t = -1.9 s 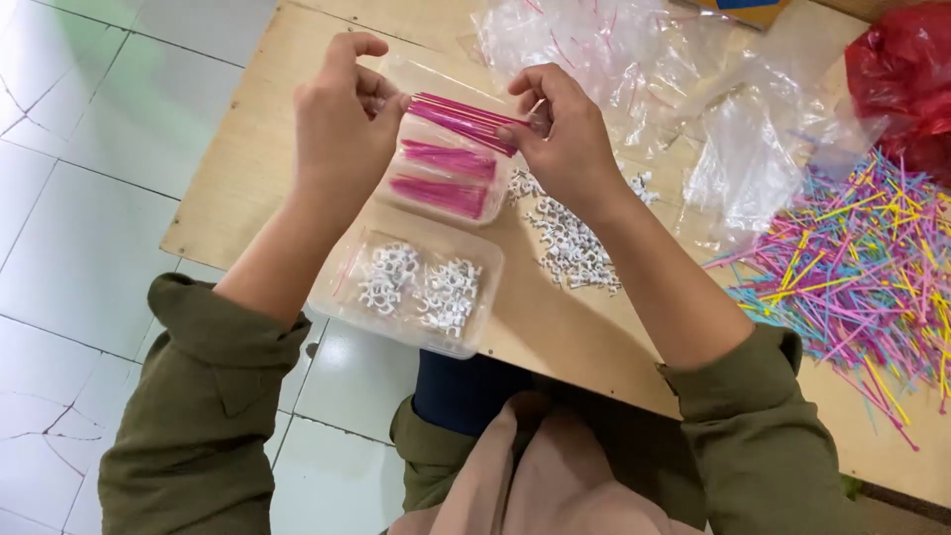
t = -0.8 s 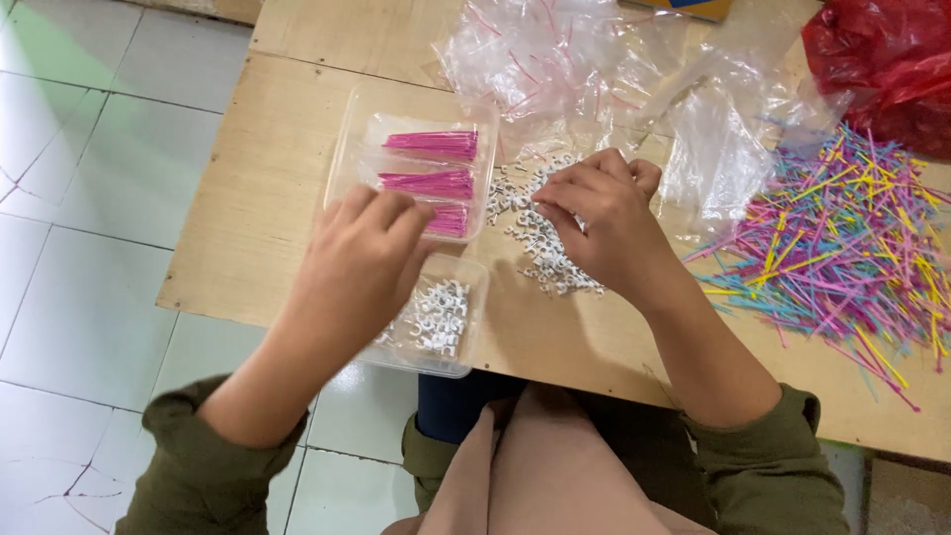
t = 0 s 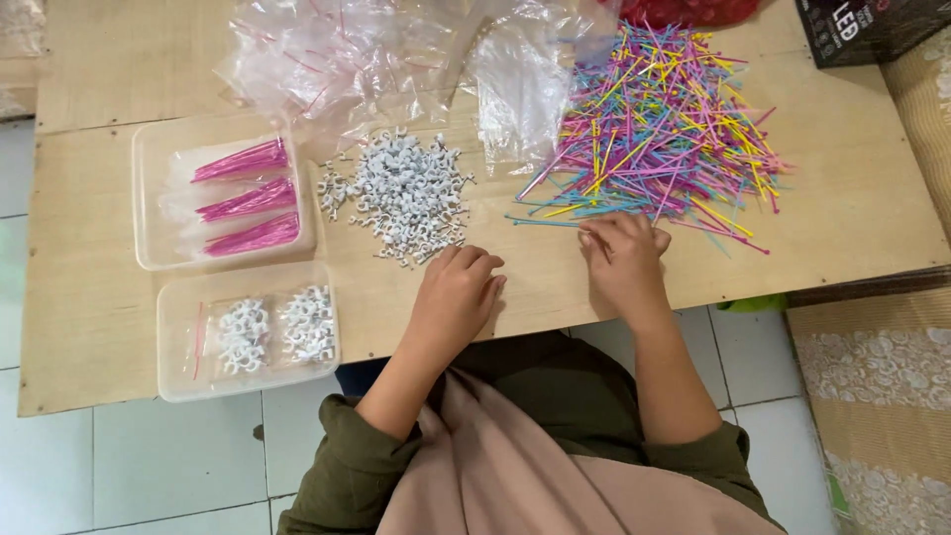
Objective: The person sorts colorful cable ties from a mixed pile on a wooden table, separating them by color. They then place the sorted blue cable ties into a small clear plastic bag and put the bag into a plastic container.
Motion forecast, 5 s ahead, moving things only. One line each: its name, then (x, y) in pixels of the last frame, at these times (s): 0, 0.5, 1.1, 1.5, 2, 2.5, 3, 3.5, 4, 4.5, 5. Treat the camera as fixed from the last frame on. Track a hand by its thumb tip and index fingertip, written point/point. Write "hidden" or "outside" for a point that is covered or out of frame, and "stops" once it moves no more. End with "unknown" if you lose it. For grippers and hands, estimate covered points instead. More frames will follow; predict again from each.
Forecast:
blue cable tie: (547, 224) (550, 228) (547, 263) (552, 297) (559, 306) (559, 306) (559, 306) (559, 306) (559, 306) hidden hidden
blue cable tie: (541, 220) (541, 220) (541, 220) (541, 220) (552, 236) (556, 251) (559, 301) (561, 293) (561, 293) hidden hidden
blue cable tie: hidden hidden hidden hidden hidden hidden (563, 210) (548, 207) (529, 227) (552, 299) (573, 291)
left hand: (503, 277)/(501, 264) (522, 221)/(528, 213) (522, 253)/(535, 244) (527, 301)/(540, 295) (521, 256)/(525, 235) (532, 259)/(527, 258) (537, 304)/(533, 302) (534, 233)/(527, 219) (503, 240)/(498, 239) (529, 304)/(524, 302) (543, 262)/(538, 254)
right hand: (582, 241)/(579, 229) (568, 234)/(570, 229) (565, 246)/(566, 226) (570, 292)/(574, 292) (577, 250)/(581, 231) (581, 247)/(583, 250) (587, 291)/(589, 292) (574, 219)/(554, 210) (565, 220)/(554, 196) (573, 289)/(570, 290) (595, 249)/(582, 240)

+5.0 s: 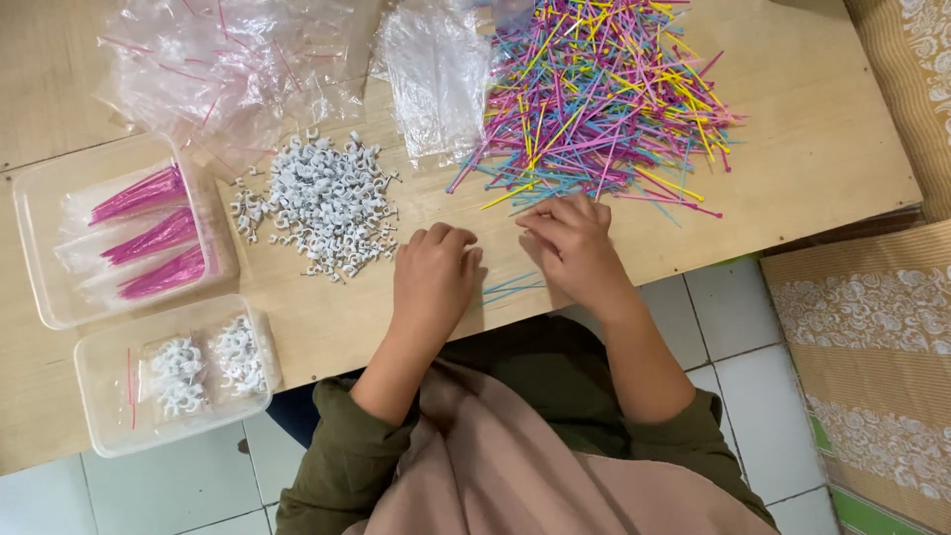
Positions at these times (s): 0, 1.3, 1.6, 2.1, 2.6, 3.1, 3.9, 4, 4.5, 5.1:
blue cable tie: hidden (461, 173) (461, 173) (458, 173) (451, 250) (484, 282) hidden hidden hidden hidden
bunch of blue cable ties: hidden hidden hidden hidden hidden (483, 299) (486, 297) (490, 299) (508, 293) (508, 293)
left hand: (476, 254)/(471, 244) (467, 297)/(465, 295) (455, 248)/(452, 242) (438, 197)/(435, 201) (438, 265)/(433, 267) (460, 309)/(458, 290) (472, 328)/(465, 283) (481, 340)/(473, 284) (489, 289)/(491, 268) (499, 209)/(503, 208)
right hand: (529, 233)/(515, 225) (501, 278)/(497, 278) (506, 232)/(489, 223) (494, 197)/(467, 175) (468, 237)/(468, 234) (507, 284)/(504, 267) (504, 302)/(505, 262) (504, 308)/(506, 268) (534, 257)/(533, 247) (553, 215)/(553, 199)

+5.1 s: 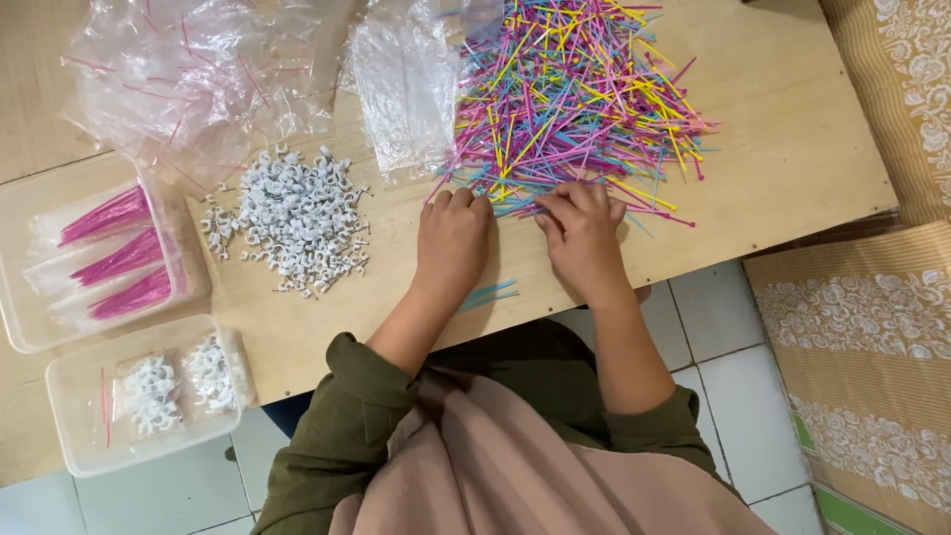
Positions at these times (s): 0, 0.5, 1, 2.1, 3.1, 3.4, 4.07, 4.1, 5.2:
blue cable tie: (513, 208) (476, 241) (471, 285) hidden hidden hidden hidden hidden hidden
blue cable tie: hidden hidden hidden (510, 202) (487, 278) (471, 285) (487, 277) (487, 277) hidden
blue cable tie: hidden hidden hidden hidden hidden hidden (492, 199) (493, 198) (468, 285)
left hand: (480, 213)/(484, 213) (443, 257)/(443, 256) (445, 290)/(445, 290) (475, 205)/(481, 202) (458, 279)/(460, 270) (442, 303)/(446, 296) (480, 220)/(481, 209) (481, 217)/(481, 207) (456, 285)/(455, 276)
right hand: (534, 219)/(534, 203) (518, 232)/(512, 206) (490, 278)/(488, 275) (537, 197)/(540, 196) (505, 261)/(510, 256) (493, 287)/(493, 279) (498, 183)/(499, 172) (497, 182)/(499, 173) (477, 282)/(472, 278)

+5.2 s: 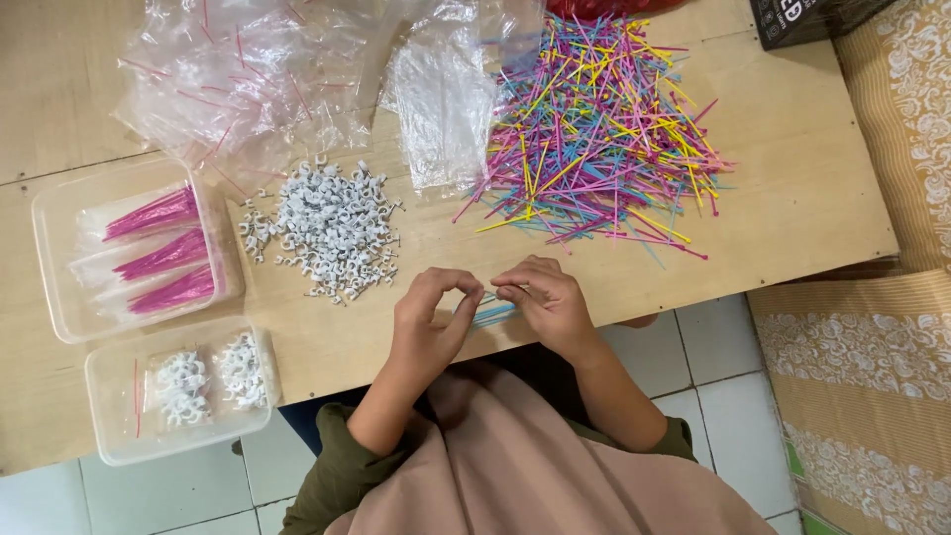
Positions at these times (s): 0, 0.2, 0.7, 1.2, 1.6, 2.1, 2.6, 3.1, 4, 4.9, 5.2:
blue cable tie: hidden hidden hidden hidden hidden (599, 167) (495, 276) (478, 296) hidden hidden hidden
left hand: (477, 291)/(479, 283) (463, 306)/(461, 305) (468, 291)/(463, 277) (509, 242)/(516, 222) (518, 234)/(525, 212) (519, 237)/(528, 218) (479, 282)/(482, 275) (455, 294)/(453, 292) (474, 198)/(474, 198) (463, 191)/(467, 191) (455, 199)/(454, 202)
right hand: (497, 290)/(492, 286) (488, 307)/(485, 304) (521, 257)/(519, 252) (540, 220)/(548, 214) (561, 196)/(565, 189) (599, 178)/(604, 163) (508, 264)/(508, 265) (503, 280)/(501, 282) (507, 215)/(501, 204) (510, 214)/(508, 205) (508, 214)/(509, 200)

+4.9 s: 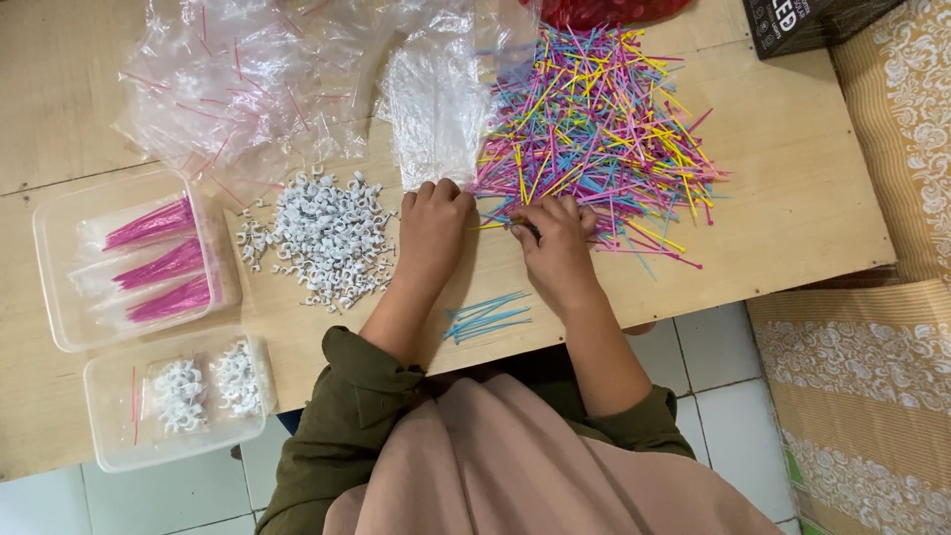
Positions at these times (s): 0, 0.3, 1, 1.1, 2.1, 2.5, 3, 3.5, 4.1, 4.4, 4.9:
blue cable tie: (493, 214) (485, 222) (467, 290) (466, 305) hidden hidden hidden hidden hidden hidden hidden
blue cable tie: hidden hidden hidden hidden hidden (509, 204) (498, 301) (492, 303) hidden hidden hidden
blue cable tie: hidden hidden hidden hidden hidden hidden hidden hidden (516, 224) (507, 228) (461, 263)
left hand: (463, 205)/(468, 205) (455, 213)/(454, 216) (429, 300)/(429, 299) (427, 305)/(427, 303) (478, 244)/(479, 236) (482, 230)/(474, 194) (480, 301)/(484, 290) (464, 305)/(463, 294) (498, 218)/(504, 215) (486, 223)/(487, 220) (426, 272)/(422, 274)
right hand: (511, 228)/(508, 219) (508, 229)/(509, 215) (537, 272)/(529, 255) (551, 277)/(537, 263) (495, 235)/(498, 233) (521, 198)/(517, 198) (507, 284)/(516, 276) (515, 267)/(515, 262) (521, 231)/(523, 218) (518, 234)/(517, 219) (489, 258)/(492, 255)

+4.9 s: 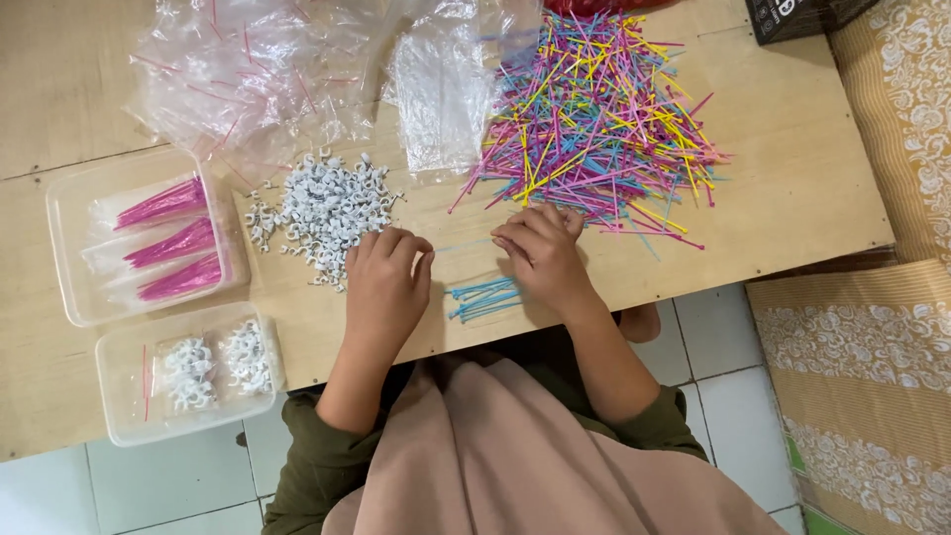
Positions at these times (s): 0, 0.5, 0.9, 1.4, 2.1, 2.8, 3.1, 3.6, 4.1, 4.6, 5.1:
blue cable tie: (464, 244) (483, 282) hidden hidden hidden hidden hidden hidden hidden hidden hidden
blue cable tie: hidden hidden (533, 238) (534, 228) (524, 230) (500, 273) (486, 278) hidden hidden hidden hidden
blue cable tie: hidden hidden hidden hidden hidden (545, 224) (545, 224) (535, 223) (536, 216) (497, 279) hidden
left hand: (430, 252)/(426, 254) (443, 288)/(441, 286) (469, 277)/(466, 273) (512, 234)/(514, 227) (514, 232)/(509, 225) (477, 273)/(481, 270) (467, 289)/(466, 285) (490, 259)/(489, 253) (507, 247)/(507, 238) (480, 288)/(480, 284) (480, 316)/(471, 283)
right hand: (491, 238)/(494, 236) (514, 231)/(501, 217) (538, 242)/(537, 231) (547, 217)/(545, 212) (531, 222)/(533, 225) (516, 274)/(513, 269) (504, 279)/(504, 281) (538, 224)/(542, 219) (551, 198)/(553, 201) (511, 279)/(518, 277) (520, 289)/(514, 279)

